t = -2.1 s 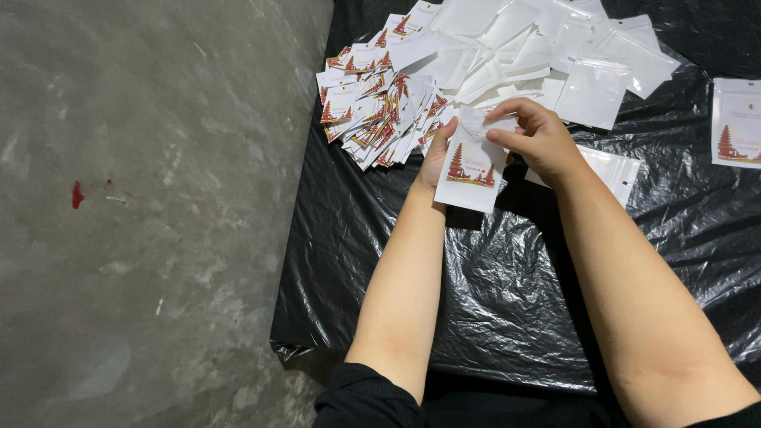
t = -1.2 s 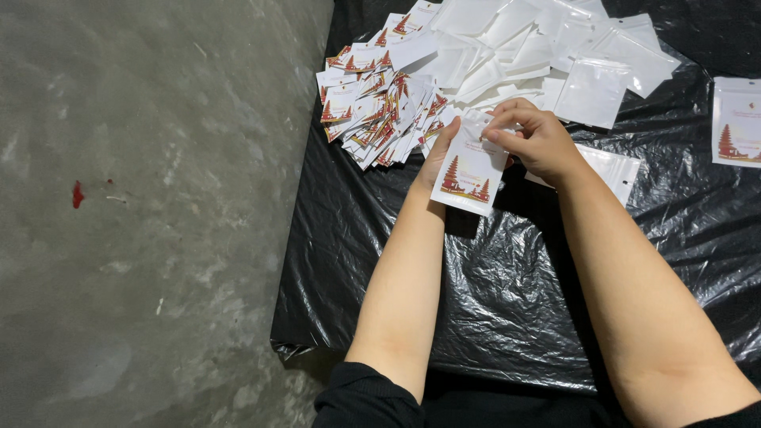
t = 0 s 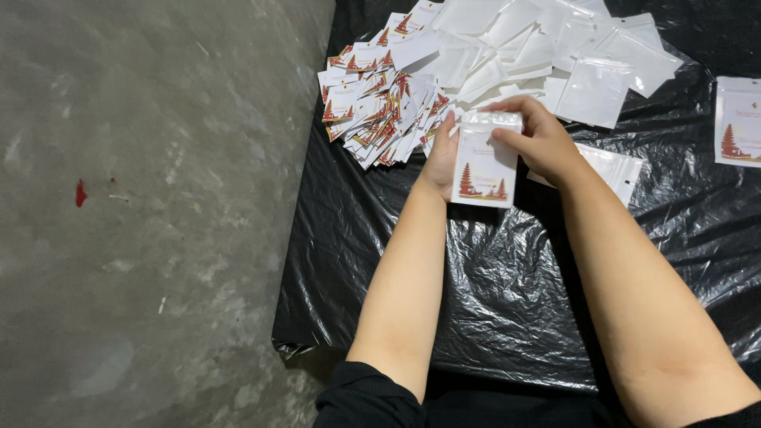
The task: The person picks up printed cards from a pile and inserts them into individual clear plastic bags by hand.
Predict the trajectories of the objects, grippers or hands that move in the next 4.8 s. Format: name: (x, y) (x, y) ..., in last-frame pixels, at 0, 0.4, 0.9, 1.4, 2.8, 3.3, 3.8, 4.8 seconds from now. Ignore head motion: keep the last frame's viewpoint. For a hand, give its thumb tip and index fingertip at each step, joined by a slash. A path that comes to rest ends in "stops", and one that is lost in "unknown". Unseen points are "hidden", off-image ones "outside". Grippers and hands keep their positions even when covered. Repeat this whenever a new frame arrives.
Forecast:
clear plastic bag with printed card: (486, 159) (491, 150) (492, 151) (494, 152) (593, 100) (673, 129) (737, 152) (738, 137)
clear plastic bag with white back: (603, 174) (603, 174) (603, 174) (603, 174) (603, 174) (603, 174) (603, 174) (581, 168)
left hand: (459, 117)/(496, 115) (481, 110)/(479, 115) (487, 117)/(488, 121) (474, 116)/(487, 118) (439, 87)/(449, 90) (371, 97)/(369, 101) (385, 121)/(366, 118) (406, 108)/(401, 102)
right hand: (490, 134)/(493, 109) (509, 107)/(509, 118) (492, 112)/(498, 118) (517, 109)/(507, 126) (634, 63)/(627, 40) unknown

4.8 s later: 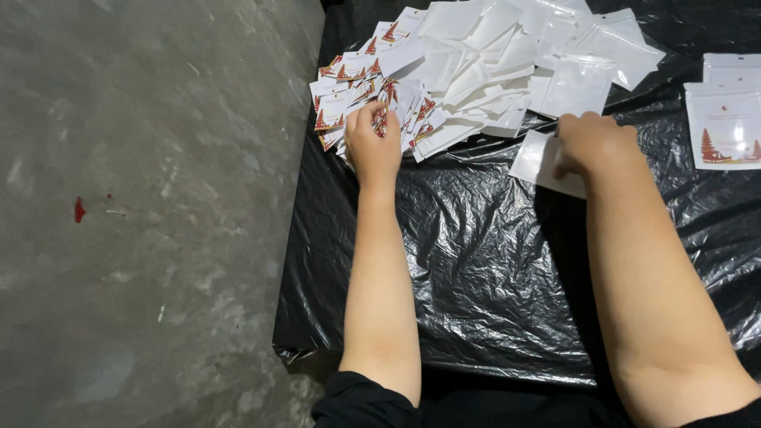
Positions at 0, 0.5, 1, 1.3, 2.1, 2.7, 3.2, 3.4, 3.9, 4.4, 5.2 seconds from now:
clear plastic bag with white back: (552, 164) (498, 164) (474, 165) (470, 156) (462, 155) (342, 157) (353, 156) (356, 154) (359, 153) (358, 154) (366, 152)
left hand: (390, 114)/(386, 108) (468, 114)/(490, 135) (476, 116)/(497, 129) (457, 116)/(496, 111) (444, 125)/(471, 116) (310, 153)/(315, 122) (318, 150)/(328, 121) (321, 148)/(335, 115) (323, 146)/(342, 109) (323, 146)/(343, 108) (334, 141)/(357, 108)
right hand: (559, 177)/(569, 142) (513, 144)/(506, 145) (482, 145)/(473, 120) (510, 120)/(503, 112) (488, 121)/(477, 104) (433, 178)/(426, 164) (419, 182)/(418, 156) (420, 176)/(418, 155) (423, 170)/(423, 157) (434, 170)/(438, 166) (435, 161)/(429, 161)

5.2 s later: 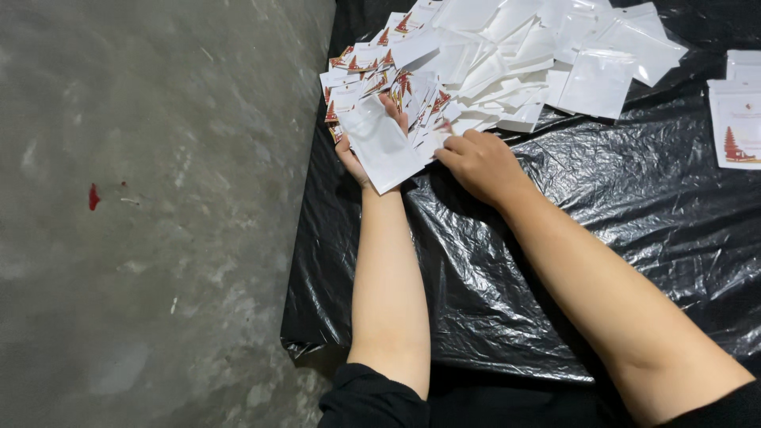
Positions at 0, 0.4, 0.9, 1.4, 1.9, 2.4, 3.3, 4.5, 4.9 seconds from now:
clear plastic bag with white back: (380, 145) (384, 144) (388, 141) (409, 147) (470, 163) (474, 165) (477, 174) (480, 183) (480, 183)
printed card with red temple: (435, 145) (438, 189) (493, 178) (539, 79) (542, 85) (543, 113) (551, 138) (555, 150) (556, 150)
left hand: (346, 133)/(371, 99) (346, 132)/(375, 98) (349, 129)/(385, 95) (383, 118)/(434, 105) (463, 124)/(513, 129) (472, 125)/(521, 135) (484, 139)/(528, 156) (498, 149)/(534, 158) (502, 150)/(535, 158)
right hand: (450, 156)/(444, 155) (436, 197)/(434, 173) (479, 177)/(473, 158) (563, 89)/(573, 36) (559, 91)/(560, 50) (566, 106)/(554, 90) (573, 126)/(552, 117) (574, 132)/(549, 131) (578, 133)/(549, 132)

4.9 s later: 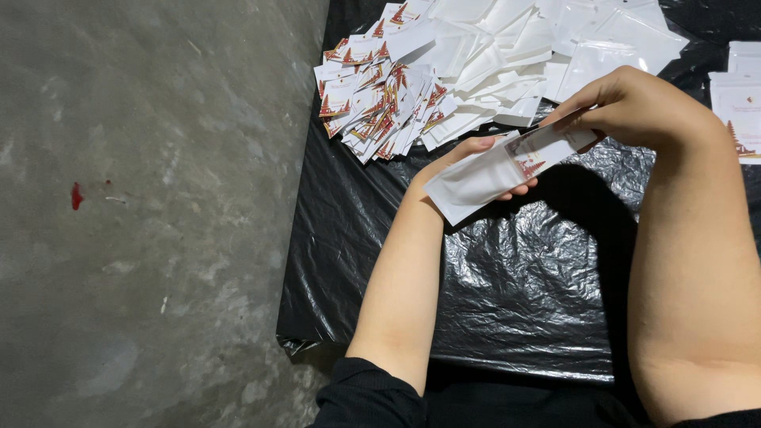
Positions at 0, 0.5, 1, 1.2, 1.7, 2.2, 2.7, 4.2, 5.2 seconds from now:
clear plastic bag with white back: (476, 178) (475, 176) (475, 177) (471, 168) (472, 165) (467, 162) (467, 161) (469, 160) (488, 134)
printed card with red temple: (552, 145) (540, 139) (521, 140) (501, 113) (493, 111) (477, 136) (473, 143) (466, 167) (490, 144)
left hand: (497, 146)/(532, 153) (486, 135)/(530, 155) (483, 132)/(531, 153) (465, 122)/(518, 125) (457, 119)/(513, 118) (455, 118)/(503, 110) (454, 118)/(501, 113) (462, 113)/(490, 120) (475, 106)/(476, 109)
right hand: (575, 127)/(546, 127) (556, 123)/(538, 118) (530, 125)/(523, 123) (533, 88)/(525, 75) (534, 72)/(513, 78) (504, 112)/(494, 102) (492, 135)/(488, 110) (490, 136)/(489, 132) (494, 103)/(502, 99)

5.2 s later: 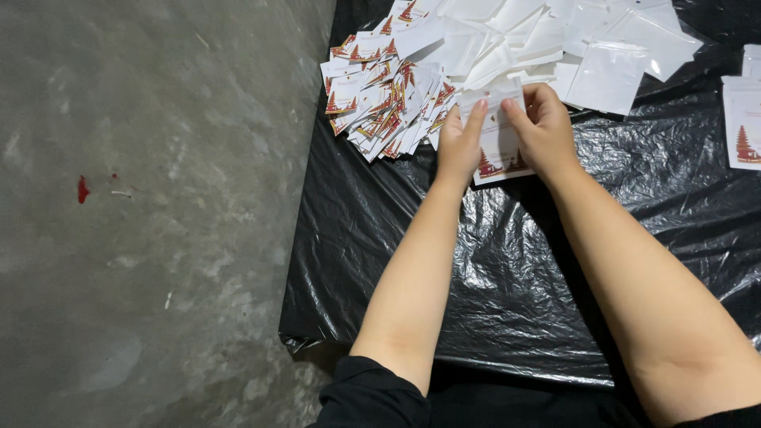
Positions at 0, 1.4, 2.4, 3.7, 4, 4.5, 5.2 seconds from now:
clear plastic bag with white back: (497, 133) (499, 136) (472, 114) outside stops
printed card with red temple: (498, 143) (499, 145) (473, 122) outside outside hidden hidden
clear plastic bag with white back: (608, 78) (608, 78) (608, 78) (608, 78) (608, 78) (609, 82) (507, 114)
left hand: (485, 104)/(486, 107) (482, 105)/(492, 109) (435, 84)/(439, 84) (346, 77)/(349, 73) (354, 77)/(359, 73) (362, 74)/(366, 71) (430, 99)/(461, 48)
right hand: (504, 102)/(512, 98) (518, 95)/(512, 114) (481, 128)/(482, 115) (721, 68)/(738, 55) (650, 85)/(672, 74) (627, 110)/(664, 75) (563, 126)/(545, 121)

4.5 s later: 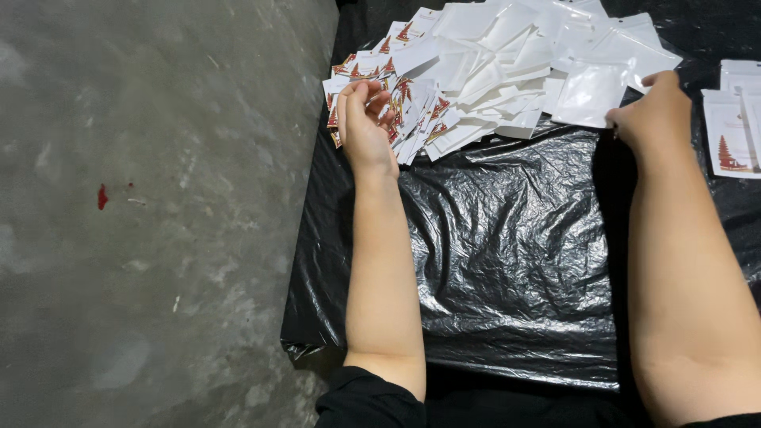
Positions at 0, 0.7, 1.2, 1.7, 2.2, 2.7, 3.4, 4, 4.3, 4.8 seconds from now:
clear plastic bag with white back: (590, 94) (497, 117) (475, 129) (437, 115) (346, 108) (350, 106) (357, 110) (367, 108) (400, 119) (436, 140)
printed card with red temple: hidden hidden hidden hidden hidden hidden (439, 159) (441, 159) (468, 150) (491, 130)
left hand: (361, 89)/(365, 86) (423, 111)/(453, 65) (426, 116)/(474, 60) (384, 95)/(427, 60) (297, 108)/(329, 66) (300, 102)/(338, 61) (311, 99)/(347, 64) (320, 94)/(351, 64) (360, 99)/(399, 70) (403, 117)/(445, 98)
right hand: (614, 120)/(648, 88) (551, 136)/(534, 131) (519, 151)/(506, 152) (490, 136)/(476, 136) (422, 185)/(419, 160) (415, 192)/(423, 179) (450, 164)/(465, 185) (442, 175)/(443, 157) (485, 137)/(491, 116) (504, 127)/(515, 115)

